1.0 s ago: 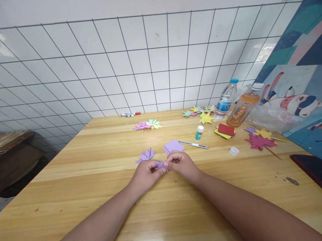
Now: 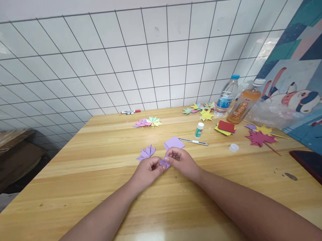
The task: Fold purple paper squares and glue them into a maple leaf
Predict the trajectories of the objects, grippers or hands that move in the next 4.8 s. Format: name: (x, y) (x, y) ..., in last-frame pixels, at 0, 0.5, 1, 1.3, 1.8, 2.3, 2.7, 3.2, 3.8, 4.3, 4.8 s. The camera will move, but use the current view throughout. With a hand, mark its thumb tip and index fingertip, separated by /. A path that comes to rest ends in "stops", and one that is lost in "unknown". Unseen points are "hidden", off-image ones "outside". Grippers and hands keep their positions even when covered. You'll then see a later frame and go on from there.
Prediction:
small folded purple paper piece: (165, 163) (167, 166) (166, 162) (163, 157) (166, 153) (174, 148) stops
purple paper maple leaf: (147, 153) (147, 153) (147, 153) (147, 153) (147, 153) (147, 156) (160, 165) (164, 164) (167, 161) stops
green and white glue stick: (199, 130) (199, 130) (199, 130) (199, 130) (199, 130) (199, 130) (200, 129) (183, 145) (178, 158) (177, 162) (176, 158)
left hand: (166, 166)/(160, 172) (166, 167)/(161, 176) (163, 161)/(162, 171) (164, 161)/(162, 166) (160, 158)/(161, 155) (137, 160)/(148, 151) (153, 168)/(160, 163) (164, 180)/(168, 167) (172, 182)/(174, 173) (173, 188)/(177, 169) (174, 189)/(175, 173)
right hand: (164, 160)/(166, 160) (164, 162)/(169, 163) (166, 157)/(165, 157) (164, 159)/(169, 162) (169, 155)/(170, 158) (203, 132)/(206, 126) (195, 133)/(198, 127) (179, 146)/(178, 143) (174, 157)/(174, 160) (172, 162)/(173, 165) (170, 158)/(172, 161)

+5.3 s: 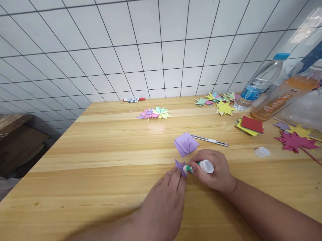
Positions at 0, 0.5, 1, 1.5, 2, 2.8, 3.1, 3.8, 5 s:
small folded purple paper piece: (186, 146) (186, 146) (186, 146) (186, 146) (186, 146) (186, 146) (186, 146) (187, 146) (184, 166)
purple paper maple leaf: (180, 167) (181, 168) (180, 166) (180, 168) (182, 167) (182, 175) stops
green and white glue stick: (198, 167) (196, 171) (197, 167) (194, 164) (200, 139) (227, 123) (212, 125) (215, 125) (215, 125)
left hand: (184, 201)/(187, 178) (182, 204)/(187, 179) (183, 202)/(187, 180) (183, 203)/(188, 179) (184, 196)/(186, 177) (186, 190)/(184, 182) (176, 179)/(183, 180) (178, 179)/(183, 179) (183, 184)/(184, 181)
right hand: (191, 164)/(192, 167) (187, 169)/(190, 174) (189, 164)/(190, 167) (185, 162)/(187, 164) (201, 140)/(197, 134) (222, 124)/(223, 117) (210, 129)/(213, 131) (201, 143)/(194, 141) (192, 163)/(192, 167)

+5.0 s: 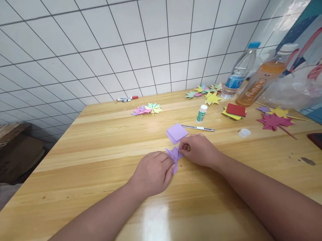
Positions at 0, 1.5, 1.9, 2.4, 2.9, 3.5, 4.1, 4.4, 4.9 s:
small folded purple paper piece: (176, 153) (176, 152) (176, 149) (176, 154) (176, 151) (172, 146) (172, 149) (170, 152) (170, 152)
purple paper maple leaf: (173, 160) (174, 161) (175, 161) (176, 162) (171, 160) (165, 152) (164, 153) (162, 155) (161, 155)
left hand: (174, 167)/(175, 165) (174, 167)/(179, 161) (173, 166)/(178, 163) (172, 166)/(180, 166) (159, 148)/(165, 146) (159, 157)/(162, 136) (165, 155)/(160, 139) (165, 156)/(162, 141) (164, 156)/(163, 143)
right hand: (183, 149)/(183, 153) (177, 150)/(175, 142) (173, 150)/(176, 143) (172, 147)/(176, 142) (179, 144)/(180, 145) (181, 151)/(178, 149) (172, 160)/(168, 137) (169, 155)/(168, 152) (169, 153)/(168, 155)

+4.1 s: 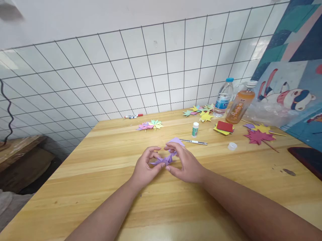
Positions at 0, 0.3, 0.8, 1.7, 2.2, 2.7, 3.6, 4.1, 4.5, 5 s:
small folded purple paper piece: (170, 159) (168, 161) (169, 161) (168, 153) (155, 150) stops
purple paper maple leaf: (163, 161) (161, 163) (161, 163) (165, 159) (149, 153) stops
purple paper square: (177, 142) (177, 142) (177, 142) (177, 142) (177, 142) (174, 145) (165, 160) (164, 157) (164, 153) (166, 158)
left hand: (164, 163)/(160, 150) (164, 165)/(161, 151) (163, 164)/(162, 153) (161, 158)/(158, 146) (145, 146)/(143, 140) (151, 161)/(152, 158) (161, 154)/(169, 161) (166, 161)/(166, 164) (165, 161)/(168, 160) (166, 166)/(167, 167)
right hand: (169, 168)/(167, 147) (167, 164)/(166, 160) (167, 162)/(166, 163) (172, 152)/(172, 153) (184, 153)/(173, 144) (180, 149)/(177, 151) (172, 163)/(168, 165) (169, 164)/(167, 164) (169, 161)/(168, 160) (167, 161)/(166, 162)

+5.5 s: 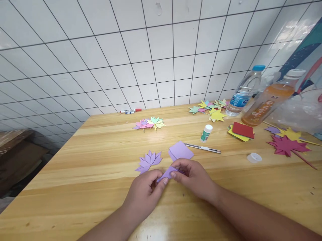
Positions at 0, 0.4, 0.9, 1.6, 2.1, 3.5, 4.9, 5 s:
purple paper square: (168, 174) (168, 175) (167, 177) (171, 175) (169, 175) (169, 166) (166, 168) (166, 168)
left hand: (166, 179)/(162, 186) (167, 180)/(167, 184) (168, 180)/(164, 191) (166, 181)/(163, 191) (165, 179)/(157, 192) (161, 172)/(162, 184) (161, 174)/(160, 183) (161, 174)/(159, 184)
right hand: (171, 173)/(170, 173) (171, 173)/(170, 175) (171, 174)/(170, 176) (168, 182)/(173, 181) (170, 178)/(176, 179) (174, 165)/(178, 169) (176, 165)/(176, 166) (176, 165)/(175, 166)

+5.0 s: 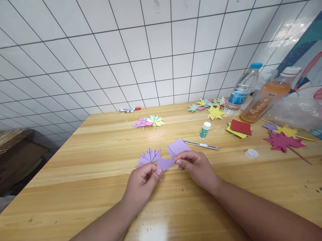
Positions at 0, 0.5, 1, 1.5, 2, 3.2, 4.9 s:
left hand: (160, 170)/(159, 180) (165, 174)/(160, 181) (165, 174)/(161, 180) (162, 167)/(163, 174) (167, 176)/(168, 186) (170, 178)/(168, 184) (169, 176)/(167, 188)
right hand: (175, 161)/(174, 162) (173, 173)/(172, 165) (174, 172)/(168, 170) (178, 169)/(168, 170) (171, 172)/(172, 172) (171, 168)/(173, 171) (169, 174)/(170, 177)

